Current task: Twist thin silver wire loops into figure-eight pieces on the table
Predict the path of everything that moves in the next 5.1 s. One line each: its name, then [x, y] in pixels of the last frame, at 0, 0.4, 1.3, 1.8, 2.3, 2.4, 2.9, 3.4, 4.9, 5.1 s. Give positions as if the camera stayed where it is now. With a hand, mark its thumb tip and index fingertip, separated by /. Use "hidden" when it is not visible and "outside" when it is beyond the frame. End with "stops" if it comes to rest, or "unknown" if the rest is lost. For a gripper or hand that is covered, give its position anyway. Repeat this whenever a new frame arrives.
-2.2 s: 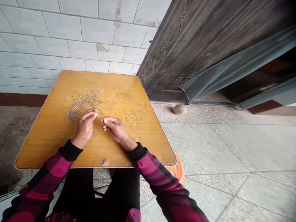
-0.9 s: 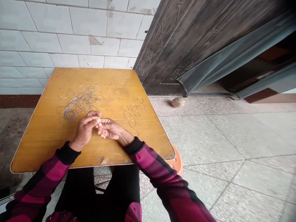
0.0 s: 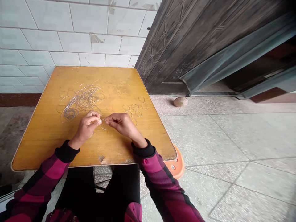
thin silver wire loop: [103, 122] [107, 124] [105, 125] [103, 124] [102, 125] [102, 124] [101, 126] [96, 125] stops
left hand: [101, 120]/[101, 125] [106, 127]/[107, 130] [104, 126]/[106, 129] [102, 125]/[104, 128] [101, 127]/[100, 131] [101, 126]/[101, 131] [100, 124]/[100, 128] [96, 120]/[96, 121] [97, 123]/[96, 127] [97, 123]/[96, 127]
right hand: [106, 122]/[105, 123] [106, 121]/[105, 120] [103, 121]/[104, 121] [102, 121]/[103, 122] [104, 125]/[97, 118] [104, 125]/[98, 120] [103, 122]/[103, 122] [100, 132]/[97, 126] stops

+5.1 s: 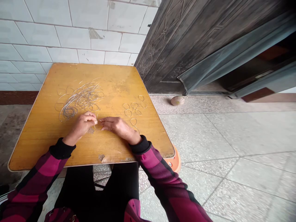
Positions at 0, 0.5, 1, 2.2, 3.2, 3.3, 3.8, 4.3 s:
thin silver wire loop: [97, 123] [98, 117] [100, 113] [148, 132] hidden hidden hidden [150, 126]
left hand: [97, 121]/[96, 125] [96, 117]/[97, 116] [92, 112]/[92, 110] [97, 119]/[96, 117] [95, 118]/[96, 118] [95, 118]/[96, 118] [76, 106]/[77, 104] [56, 96]/[57, 98]
right hand: [102, 129]/[98, 126] [104, 123]/[102, 120] [108, 120]/[108, 118] [153, 133]/[152, 130] [138, 139]/[132, 131] [141, 137]/[134, 130] [140, 137]/[133, 131] [100, 132]/[95, 134]

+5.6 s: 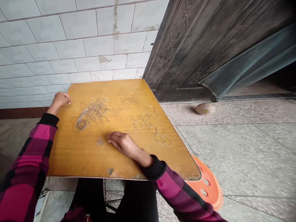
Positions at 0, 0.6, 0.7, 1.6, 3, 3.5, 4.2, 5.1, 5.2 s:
thin silver wire loop: [74, 102] [108, 124] [109, 124] [110, 129] [111, 132] [113, 129] [109, 134] [110, 134] [111, 132]
left hand: [71, 102]/[70, 101] [106, 125]/[104, 125] [106, 126]/[104, 126] [108, 128]/[108, 128] [109, 132]/[108, 136] [108, 132]/[110, 135] [106, 130]/[105, 135] [109, 132]/[108, 137] [109, 131]/[108, 135]
right hand: [109, 141]/[106, 140] [114, 129]/[112, 127] [114, 129]/[112, 128] [116, 130]/[110, 127] [112, 132]/[113, 135] [113, 132]/[114, 134] [110, 133]/[112, 136] [114, 129]/[113, 127] [115, 128]/[114, 127]

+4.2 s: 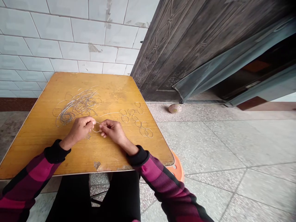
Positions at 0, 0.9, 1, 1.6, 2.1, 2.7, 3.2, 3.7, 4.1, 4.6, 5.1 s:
thin silver wire loop: [97, 126] [99, 126] [100, 124] [101, 124] [99, 134] [95, 126] [96, 129] [99, 129] [99, 126] [101, 129] [101, 131]
left hand: [94, 122]/[93, 128] [97, 124]/[96, 129] [97, 123]/[96, 127] [101, 123]/[101, 127] [97, 123]/[94, 123] [95, 120]/[95, 123] [96, 120]/[96, 125] [99, 124]/[98, 131] [100, 130]/[100, 135] [100, 134]/[102, 139] [99, 136]/[97, 142]
right hand: [99, 126]/[101, 128] [103, 121]/[101, 119] [104, 120]/[102, 120] [104, 124]/[100, 121] [100, 133]/[93, 130] [98, 141]/[94, 140] [104, 134]/[100, 138] [108, 126]/[104, 134] [101, 130]/[102, 136] [101, 135]/[104, 140] [103, 135]/[105, 138]

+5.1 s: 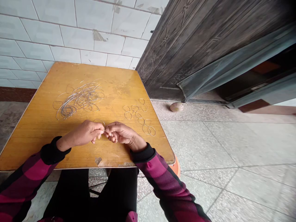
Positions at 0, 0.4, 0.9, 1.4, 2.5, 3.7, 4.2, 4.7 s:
thin silver wire loop: [103, 126] [105, 128] [102, 124] stops
left hand: [101, 131]/[99, 138] [105, 129]/[102, 138] [101, 123]/[99, 130] [102, 122]/[99, 130] [99, 124]/[101, 109] [97, 123]/[102, 114] [98, 123]/[102, 114] [100, 125]/[103, 114]
right hand: [106, 131]/[107, 134] [106, 131]/[108, 132] [104, 129]/[105, 130] [106, 120]/[106, 126] [109, 118]/[109, 122] [106, 120]/[106, 124] [106, 120]/[106, 124] [108, 118]/[108, 123]

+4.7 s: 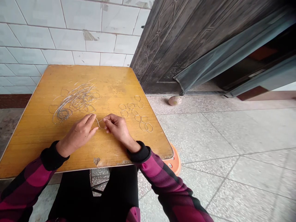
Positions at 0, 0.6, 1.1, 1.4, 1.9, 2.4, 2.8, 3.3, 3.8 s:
thin silver wire loop: [98, 123] [98, 123] [98, 123] [98, 123] [98, 123] [98, 119] [99, 114] [98, 120] [117, 117]
left hand: [96, 126]/[98, 115] [96, 126]/[100, 116] [96, 126]/[99, 117] [96, 126]/[99, 117] [97, 127]/[99, 118] [91, 119]/[91, 124] [94, 118]/[94, 121] [96, 120]/[96, 121] [101, 127]/[102, 128]
right hand: [103, 118]/[104, 123] [102, 119]/[104, 123] [102, 118]/[106, 125] [102, 120]/[105, 126] [102, 119]/[103, 124] [107, 113]/[107, 120] [112, 109]/[111, 115] [100, 121]/[102, 125] [119, 118]/[120, 122]

